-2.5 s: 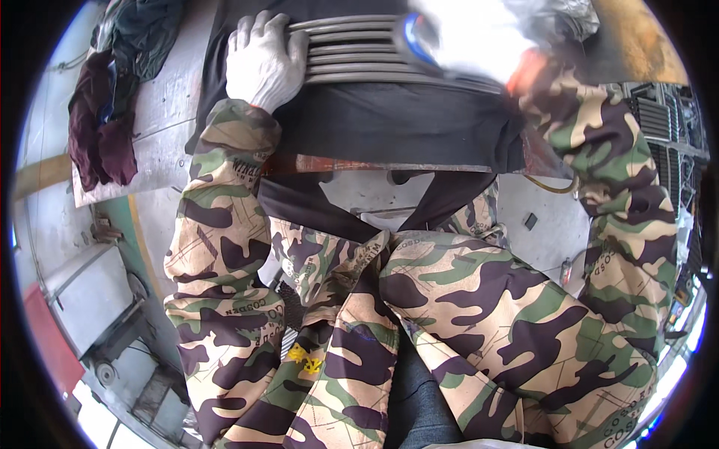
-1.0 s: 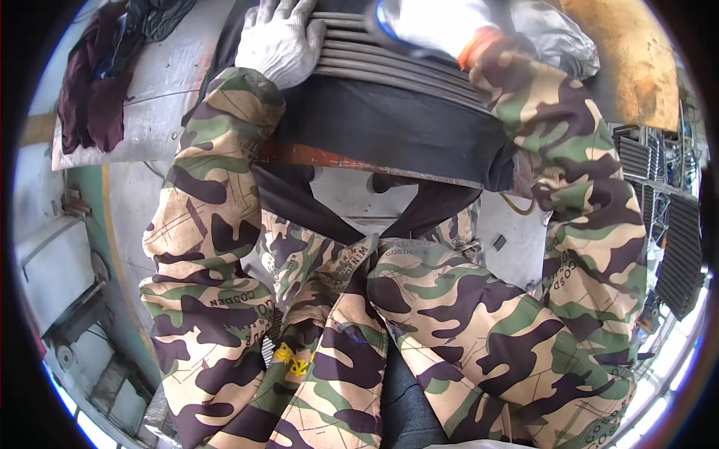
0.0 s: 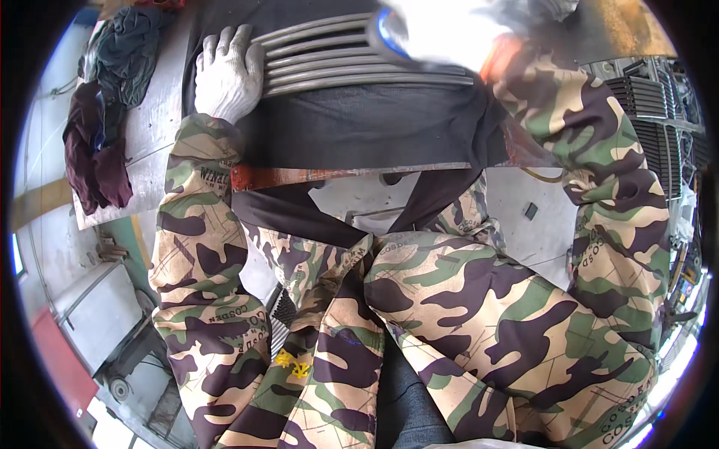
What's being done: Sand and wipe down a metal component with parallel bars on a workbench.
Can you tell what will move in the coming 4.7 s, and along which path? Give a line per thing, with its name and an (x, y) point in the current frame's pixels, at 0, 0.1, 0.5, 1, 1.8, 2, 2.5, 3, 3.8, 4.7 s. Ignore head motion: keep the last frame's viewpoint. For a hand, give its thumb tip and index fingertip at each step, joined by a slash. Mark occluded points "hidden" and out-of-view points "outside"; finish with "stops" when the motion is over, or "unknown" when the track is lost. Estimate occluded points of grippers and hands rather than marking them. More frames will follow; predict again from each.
blue handheld sander: (392, 34) (383, 56) (367, 51) (368, 30) (421, 41) (395, 32) (400, 26) (376, 41) (338, 22) (414, 25)
bunch of metal rods: (343, 54) (338, 54) (336, 52) (349, 53) (361, 50) (338, 55) (341, 60) (340, 59) (339, 56) (359, 55)
left hand: (255, 48)/(247, 27) (255, 47)/(247, 25) (256, 44)/(247, 23) (255, 46)/(251, 26) (260, 48)/(259, 31) (250, 54)/(247, 36) (253, 53)/(247, 33) (257, 53)/(250, 26) (261, 48)/(252, 25) (264, 48)/(262, 24)
right hand: (394, 20)/(404, 7) (385, 32)/(395, 18) (365, 29)/(376, 13) (366, 12)/outside (417, 20)/(423, 5) (402, 16)/(407, 1) (404, 7)/outside (377, 19)/(383, 4) (333, 4)/outside (406, 7)/outside

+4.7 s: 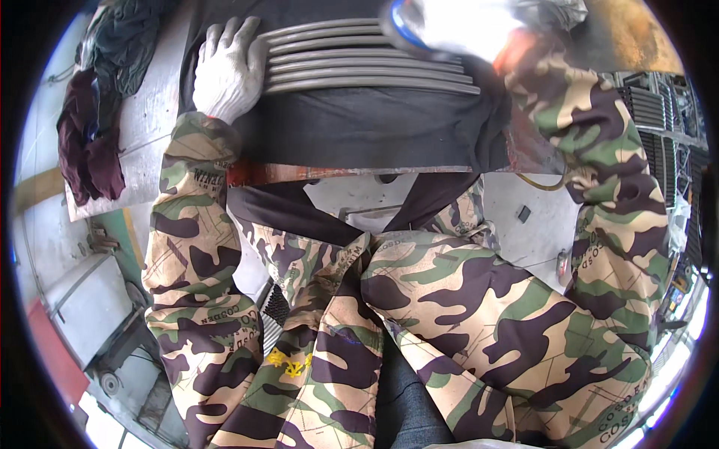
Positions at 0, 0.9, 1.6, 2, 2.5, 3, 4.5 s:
blue handheld sander: (406, 24) (367, 39) (337, 18) (332, 31) (311, 23) (326, 42) (392, 30)
bunch of metal rods: (348, 54) (335, 59) (333, 60) (331, 63) (330, 65) (317, 66) (337, 57)
left hand: (252, 47)/(250, 23) (244, 57)/(239, 32) (247, 55)/(240, 31) (247, 48)/(237, 24) (248, 52)/(236, 30) (242, 50)/(229, 33) (246, 44)/(234, 27)
right hand: (397, 6)/outside (369, 16)/(378, 3) outside (330, 7)/outside (307, 1)/outside (324, 16)/(333, 2) (397, 10)/outside

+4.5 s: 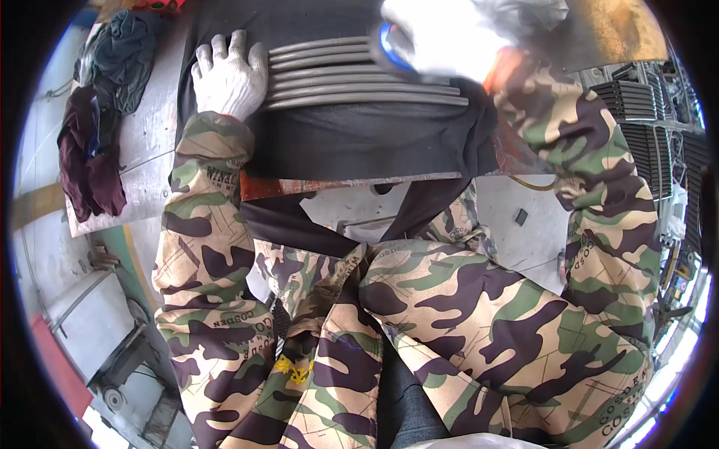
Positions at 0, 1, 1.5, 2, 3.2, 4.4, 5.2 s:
blue handheld sander: (394, 47) (332, 25) (328, 49) (369, 48) (401, 47) (347, 58) (338, 48)
left hand: (257, 57)/(245, 40) (264, 46)/(248, 29) (265, 52)/(250, 32) (265, 57)/(247, 36) (271, 43)/(246, 25) (269, 45)/(266, 28) (277, 48)/(252, 30)
right hand: (399, 28)/(405, 15) (328, 10)/outside (322, 29)/(322, 10) (365, 32)/(365, 15) (401, 32)/(402, 15) (345, 34)/(349, 17) (342, 26)/(346, 15)

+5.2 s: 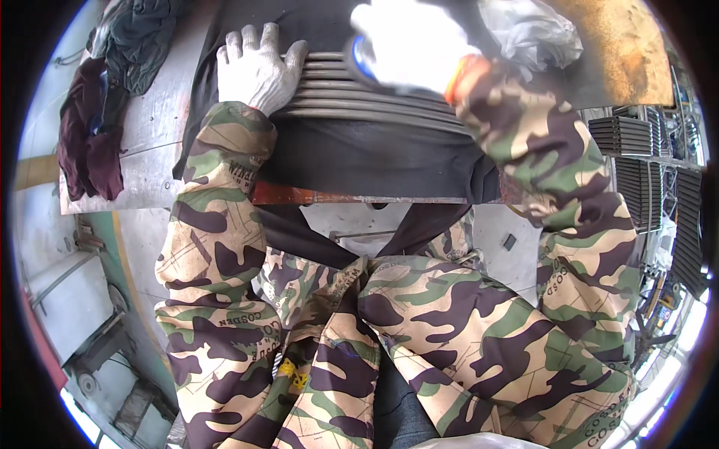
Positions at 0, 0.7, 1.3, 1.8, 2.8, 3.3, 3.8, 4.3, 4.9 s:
blue handheld sander: (365, 59) (341, 71) (413, 67) (417, 79) (334, 49) (428, 67) (425, 83) (418, 70) (387, 76)
left hand: (298, 48)/(276, 26) (295, 46)/(278, 23) (292, 43)/(274, 23) (286, 49)/(264, 25) (290, 48)/(274, 26) (283, 41)/(268, 18) (279, 47)/(265, 25) (274, 58)/(261, 35) (291, 67)/(280, 37)
right hand: (373, 39)/(377, 28) (350, 46)/(345, 28) (430, 52)/(425, 32) (426, 64)/(420, 45) (345, 23)/(346, 12) (432, 47)/(434, 32) (437, 65)/(433, 45) (431, 61)/(425, 41) (398, 61)/(399, 45)

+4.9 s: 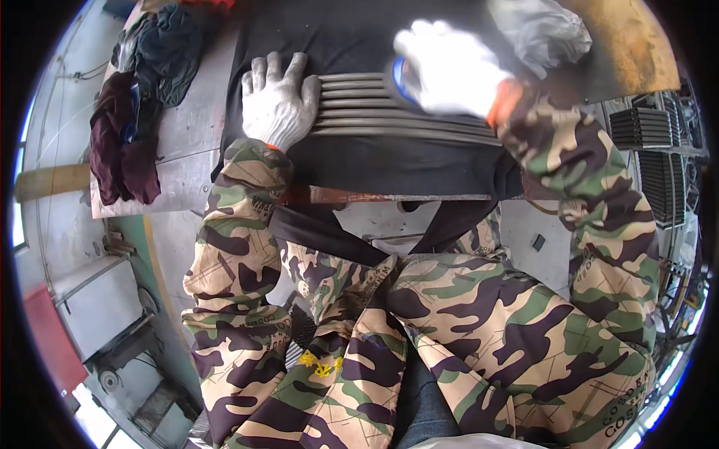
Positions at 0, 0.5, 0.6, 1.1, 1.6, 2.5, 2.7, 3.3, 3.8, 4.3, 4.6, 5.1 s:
blue handheld sander: (406, 81) (366, 70) (363, 90) (347, 85) (340, 79) (441, 82) (443, 90) (398, 88) (364, 77) (350, 97) (347, 110) (423, 107)
bunch of metal rods: (376, 106) (375, 106) (368, 115) (364, 115) (365, 108) (379, 95) (376, 92) (366, 105) (374, 115) (364, 125) (348, 133) (372, 112)
left hand: (314, 76)/(300, 49) (309, 72)/(292, 48) (309, 71)/(294, 46) (302, 69)/(288, 46) (300, 68)/(287, 47) (298, 56)/(282, 40) (292, 56)/(275, 41) (288, 80)/(271, 57) (300, 94)/(281, 67) (300, 82)/(286, 55) (294, 98)/(280, 72) (296, 86)/(282, 63)
right hand: (415, 66)/(414, 50) (366, 56)/(366, 40) (368, 71)/(366, 53) (349, 69)/(348, 50) (344, 64)/(341, 46) (447, 70)/(445, 51) (451, 76)/(450, 57) (404, 72)/(399, 52) (365, 68)/(362, 50) (359, 76)/(353, 58) (349, 89)/(344, 73) (433, 88)/(440, 72)

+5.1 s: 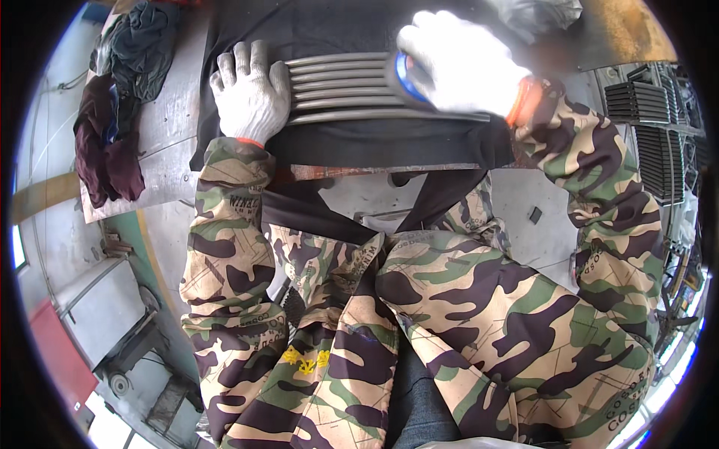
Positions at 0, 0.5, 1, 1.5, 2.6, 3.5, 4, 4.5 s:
blue handheld sander: (409, 76) (422, 69) (437, 80) (408, 99) (343, 54) (415, 54) (432, 73) (410, 59)
bunch of metal rods: (359, 85) (365, 92) (370, 86) (364, 95) (367, 83) (371, 80) (371, 76) (369, 83)
left hand: (280, 63)/(264, 41) (281, 79)/(264, 54) (276, 65)/(258, 44) (280, 77)/(262, 51) (298, 45)/(284, 24) (286, 45)/(277, 29) (284, 39)/(270, 23) (288, 46)/(275, 26)
right hand: (419, 56)/(426, 39) (430, 60)/(427, 41) (447, 72)/(440, 50) (420, 81)/(414, 63) (338, 39)/(348, 25) (420, 41)/(426, 25) (440, 56)/(446, 39) (415, 47)/(420, 32)

